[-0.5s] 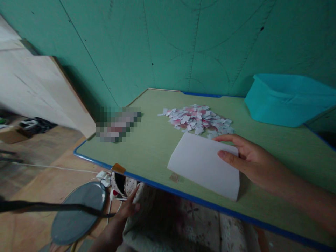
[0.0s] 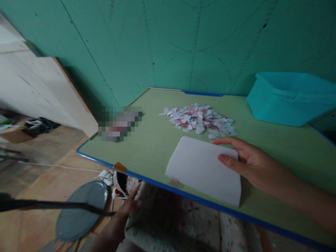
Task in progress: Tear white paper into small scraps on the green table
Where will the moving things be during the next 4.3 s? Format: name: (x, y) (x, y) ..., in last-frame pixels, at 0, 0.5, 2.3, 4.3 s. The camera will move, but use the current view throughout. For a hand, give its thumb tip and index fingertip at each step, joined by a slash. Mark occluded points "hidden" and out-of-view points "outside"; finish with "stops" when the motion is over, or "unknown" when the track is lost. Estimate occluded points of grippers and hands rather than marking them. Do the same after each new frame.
white sheet of paper: (205, 169) (205, 172) (205, 177) (215, 176)
right hand: (218, 154)/(211, 144) (218, 157)/(211, 146) (220, 161)/(210, 150) (244, 184)/(232, 168)

